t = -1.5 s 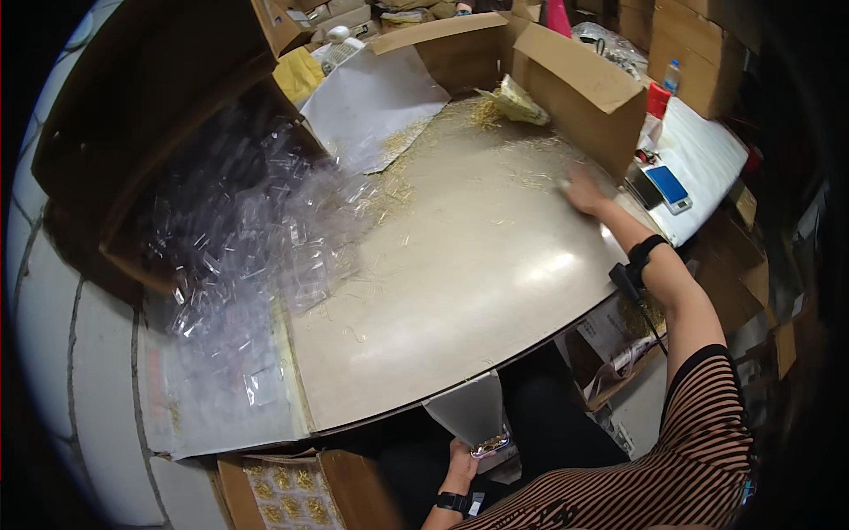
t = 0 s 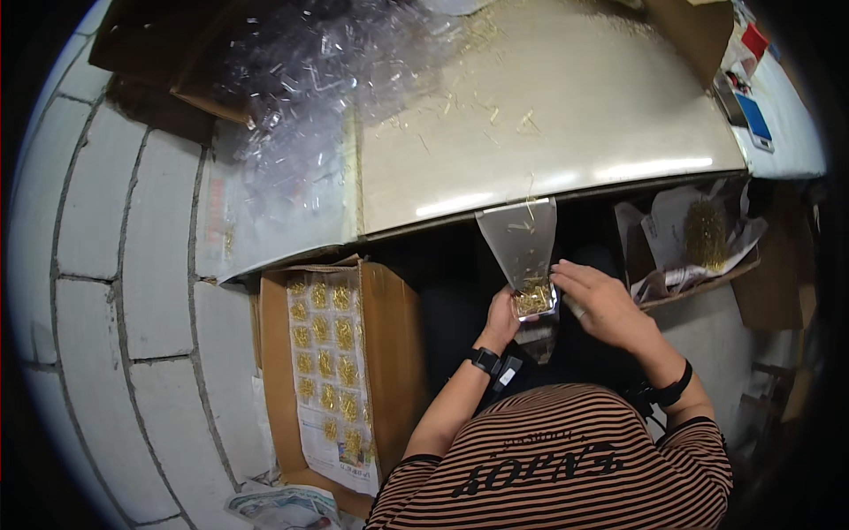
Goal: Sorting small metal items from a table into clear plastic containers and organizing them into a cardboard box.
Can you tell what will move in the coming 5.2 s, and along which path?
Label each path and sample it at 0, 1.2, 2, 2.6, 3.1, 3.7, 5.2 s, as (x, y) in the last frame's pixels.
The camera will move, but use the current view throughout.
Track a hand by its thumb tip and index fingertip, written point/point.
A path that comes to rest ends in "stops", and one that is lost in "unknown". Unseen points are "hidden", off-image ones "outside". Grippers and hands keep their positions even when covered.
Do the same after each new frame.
clear plastic clamshell container: (535, 302) (558, 311) (564, 301) (556, 299) (607, 305) (550, 305) (271, 451)
left hand: (511, 283)/(531, 280) (522, 285)/(535, 275) (532, 279)/(549, 267) (541, 318)/(540, 269) (543, 295)/(537, 260) (462, 273)/(473, 262) (313, 411)/(318, 412)
right hand: (574, 299)/(558, 275) (544, 328)/(542, 295) (557, 318)/(567, 267) (586, 288)/(584, 257) (557, 283)/(553, 249) (560, 293)/(558, 259) (476, 323)/(450, 312)

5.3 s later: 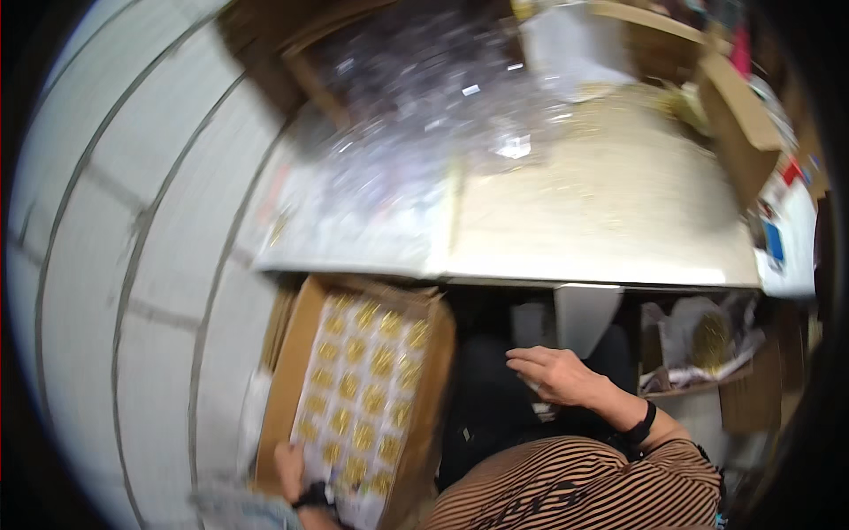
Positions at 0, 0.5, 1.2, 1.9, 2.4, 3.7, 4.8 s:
clear plastic clamshell container: hidden hidden (559, 175) (559, 214) (543, 193) (570, 377) (565, 378)
clear plastic clamshell container: hidden (527, 137) (505, 157) (507, 168) (506, 175) stops
loose gold metal pins: (584, 126) (608, 131) (614, 180) (623, 185) (634, 213) (609, 254) (608, 198)
left hand: (304, 439)/(301, 442) (508, 204)/(506, 196) (547, 184)/(554, 178) (542, 222)/(546, 215) (531, 224)/(523, 179) (557, 345)/(574, 348) (562, 363)/(568, 356)
right hand: (534, 372)/(523, 357) (632, 135)/(632, 131) (618, 208)/(615, 181) (597, 201)/(596, 182) (571, 192)/(568, 185) (589, 294)/(594, 263) (609, 235)/(617, 210)

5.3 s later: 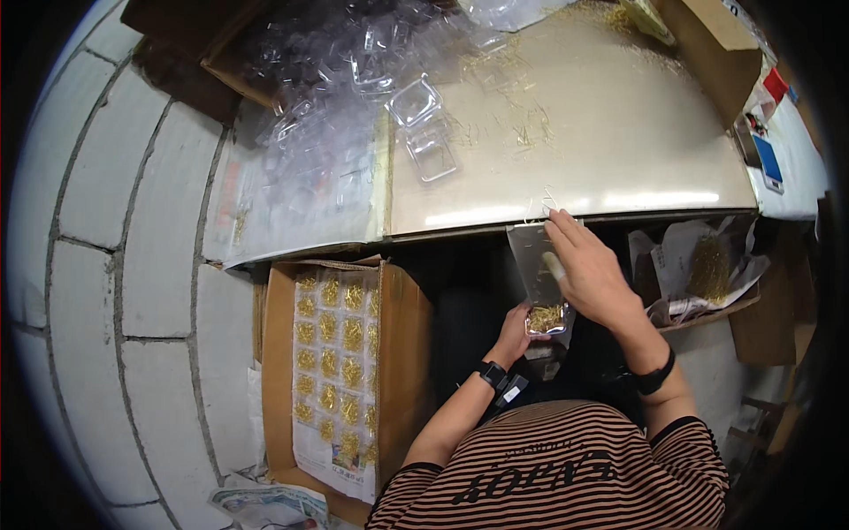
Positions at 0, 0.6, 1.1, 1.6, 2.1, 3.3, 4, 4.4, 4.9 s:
clear plastic clamshell container: (545, 319) (531, 333) (536, 322) (544, 316) (545, 318) (534, 311) (542, 319) (547, 318) (531, 336)
loose gold metal pins: (528, 126) (528, 126) (528, 126) (528, 126) (528, 126) (528, 126) (545, 183) (510, 110) (510, 110)
left hand: (529, 297)/(546, 300) (521, 316)/(533, 319) (522, 296)/(535, 291) (520, 298)/(535, 294) (523, 303)/(538, 298) (510, 299)/(524, 293) (521, 292)/(540, 297) (528, 291)/(547, 295) (512, 313)/(532, 319)
right hand: (557, 257)/(555, 222) (580, 332)/(575, 309) (543, 341)/(544, 303) (565, 324)/(568, 282) (561, 301)/(562, 302) (561, 309)/(558, 293) (561, 196)/(553, 165) (582, 280)/(569, 249) (575, 335)/(565, 315)

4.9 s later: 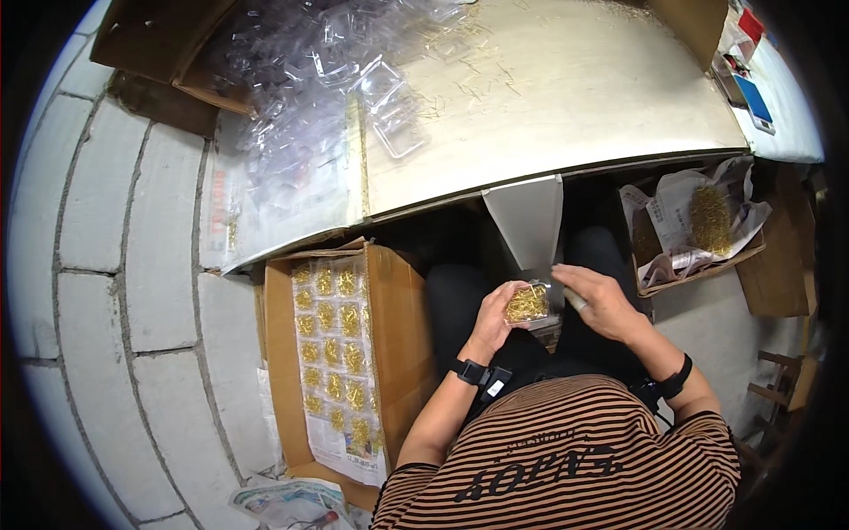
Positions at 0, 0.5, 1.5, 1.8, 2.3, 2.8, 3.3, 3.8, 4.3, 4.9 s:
clear plastic clamshell container: (528, 302) (523, 299) (534, 305) (526, 294) (517, 294) (465, 306) (353, 464) (400, 453) hidden hidden
left hand: (506, 281)/(528, 285) (504, 277)/(521, 272) (513, 284)/(530, 279) (504, 277)/(523, 271) (495, 278)/(514, 267) (449, 324)/(454, 285) (331, 469)/(339, 455) (389, 457)/(384, 446) (364, 340)/(361, 326) (426, 85)/(430, 78)
right hand: (571, 296)/(558, 275) (554, 305)/(535, 280) (546, 284)/(537, 277) (548, 287)/(540, 268) (541, 291)/(528, 265) (556, 267)/(543, 236) (498, 274)/(470, 246) (483, 321)/(451, 308) (548, 148)/(526, 131) (481, 66)/(472, 51)

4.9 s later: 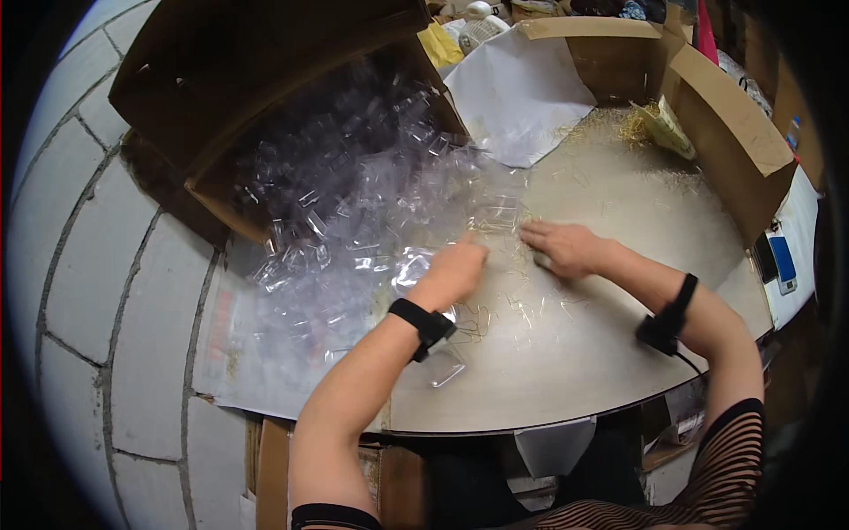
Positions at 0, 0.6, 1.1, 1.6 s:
clear plastic clamshell container: (492, 220) (506, 353) (463, 376) (505, 484)
loose gold metal pins: (520, 285) (504, 275) (515, 312) (546, 342)
left hand: (472, 271)/(477, 260) (474, 359)/(476, 351) (467, 352)/(471, 367) (491, 469)/(482, 454)
right hand: (534, 255)/(525, 229) (506, 284)/(497, 252) (506, 308)/(510, 272) (554, 344)/(539, 316)

